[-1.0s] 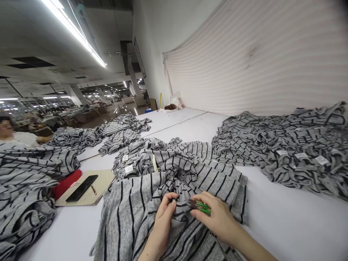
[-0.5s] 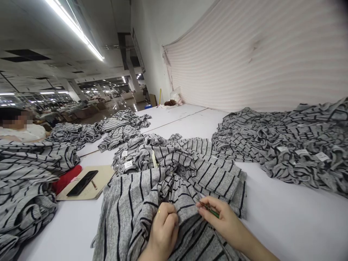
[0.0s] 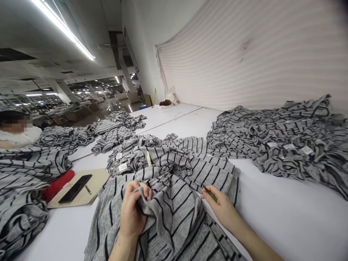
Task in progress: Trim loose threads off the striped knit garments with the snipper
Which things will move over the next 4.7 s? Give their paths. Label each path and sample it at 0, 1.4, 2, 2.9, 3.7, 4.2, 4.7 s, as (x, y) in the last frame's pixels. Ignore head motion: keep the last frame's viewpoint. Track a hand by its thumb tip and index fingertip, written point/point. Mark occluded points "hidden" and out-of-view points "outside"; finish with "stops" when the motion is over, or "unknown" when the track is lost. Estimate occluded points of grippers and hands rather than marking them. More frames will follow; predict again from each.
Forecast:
green thread snipper: (211, 194) (206, 207) (203, 211) (202, 213) (200, 210) (199, 204) (202, 218)
gray striped knit garment: (169, 216) (182, 210) (181, 211) (181, 209) (179, 217) (178, 217) (178, 213)
left hand: (151, 193)/(148, 196) (182, 214)/(187, 215) (181, 215)/(185, 213) (178, 217)/(183, 222) (175, 198)/(176, 194) (175, 199)/(177, 196) (171, 221)/(176, 228)
right hand: (201, 192)/(201, 198) (205, 209)/(198, 206) (202, 212)/(197, 211) (197, 215)/(192, 208) (192, 210)/(187, 207) (191, 205)/(189, 202) (193, 221)/(189, 218)

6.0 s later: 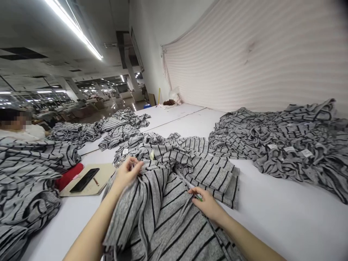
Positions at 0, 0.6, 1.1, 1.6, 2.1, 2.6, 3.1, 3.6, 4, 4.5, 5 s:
green thread snipper: (197, 195) (207, 201) (200, 200) (199, 204) (201, 206) (199, 205) (191, 202) (198, 199) (204, 193) (196, 191) (187, 182)
gray striped knit garment: (150, 207) (156, 210) (164, 204) (164, 207) (166, 208) (166, 207) (164, 210) (164, 211) (166, 210) (162, 205) (144, 202)
left hand: (141, 164)/(136, 166) (166, 225)/(172, 216) (183, 207)/(184, 207) (175, 211)/(181, 212) (174, 211)/(180, 215) (176, 208)/(180, 208) (172, 196)/(175, 192) (173, 195)/(175, 192) (172, 196)/(170, 196) (180, 200)/(179, 201) unknown
right hand: (196, 199)/(191, 193) (199, 201)/(197, 197) (190, 201)/(190, 193) (197, 202)/(191, 201) (193, 207)/(188, 204) (193, 207)/(189, 203) (190, 204)/(184, 200) (191, 199)/(187, 197) (196, 192)/(196, 193) (190, 192)/(191, 193) (181, 186)/(184, 186)

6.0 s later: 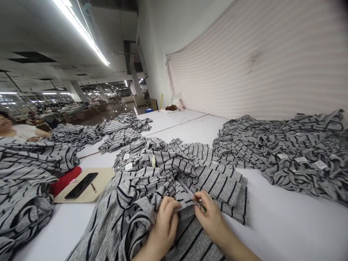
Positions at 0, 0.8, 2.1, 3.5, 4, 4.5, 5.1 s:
green thread snipper: (201, 206) (201, 212) (195, 209) (201, 201) (198, 198) (186, 195) (187, 206)
gray striped knit garment: (160, 214) (163, 213) (158, 217) (165, 214) (155, 216) (146, 219) (135, 223)
left hand: (174, 211)/(179, 211) (170, 218)/(177, 220) (171, 201)/(171, 197) (165, 200)/(164, 194) (156, 178)/(156, 179) unknown
right hand: (196, 206)/(193, 202) (193, 215)/(188, 207) (189, 206)/(184, 204) (192, 201)/(196, 202) (190, 196)/(191, 199) (176, 198)/(181, 199) (177, 211)/(174, 201)

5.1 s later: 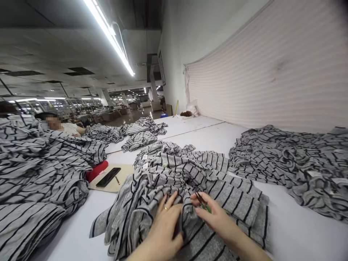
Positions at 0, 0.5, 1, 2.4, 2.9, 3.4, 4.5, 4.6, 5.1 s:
green thread snipper: (204, 204) (206, 204) (202, 215) (204, 221) (203, 221) (205, 219) (194, 217) (200, 217) (201, 211)
gray striped knit garment: (158, 210) (164, 208) (168, 212) (166, 215) (165, 215) (165, 213) (154, 209) (153, 209) (155, 218)
left hand: (175, 223)/(186, 209) (184, 213)/(181, 220) (180, 219)/(187, 223) (180, 207)/(183, 202) (181, 206)/(184, 203) (179, 222)/(182, 227) (152, 171)/(148, 173) (151, 174)/(148, 176) (183, 224)/(183, 208)
right hand: (194, 206)/(191, 198) (197, 206)/(197, 207) (202, 216)/(196, 211) (197, 219)/(191, 215) (197, 217)/(191, 215) (202, 220)/(199, 221) (189, 221)/(193, 219) (191, 218)/(196, 219) (185, 206)/(190, 203)

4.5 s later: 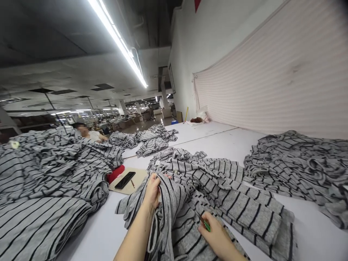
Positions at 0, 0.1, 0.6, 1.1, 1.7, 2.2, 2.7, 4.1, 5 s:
green thread snipper: (206, 225) (212, 225) (212, 216) (227, 251) hidden outside outside hidden hidden
gray striped knit garment: (167, 210) (167, 210) (169, 217) (165, 211) (166, 222) stops
gray striped knit garment: (190, 239) (190, 239) (190, 239) (190, 239) (190, 239) outside outside hidden hidden
left hand: (165, 175)/(161, 177) (165, 178)/(162, 180) (195, 230)/(194, 213) (180, 202)/(185, 194) (210, 238)/(205, 213) outside outside unknown
right hand: (201, 228)/(205, 227) (203, 225)/(209, 227) (197, 210)/(201, 208) (216, 253)/(214, 254) unknown

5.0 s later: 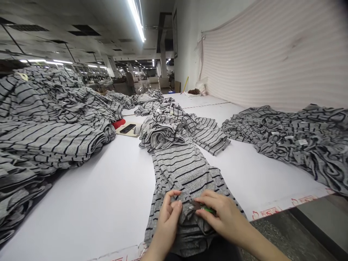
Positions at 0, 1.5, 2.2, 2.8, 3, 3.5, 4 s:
green thread snipper: (206, 209) (204, 202) (215, 213) (212, 200) (208, 207) (207, 205) (211, 202)
left hand: (180, 199)/(181, 194) (179, 219)/(178, 211) (182, 218)/(186, 225) (184, 200)/(184, 195) (185, 195)/(183, 190) (186, 194)/(186, 188) (193, 206)/(192, 202)
right hand: (198, 208)/(193, 204) (203, 202)/(197, 201) (207, 212)/(200, 205) (210, 201)/(204, 200) (205, 207)/(199, 201) (203, 206)/(199, 202) (212, 204)/(206, 202)

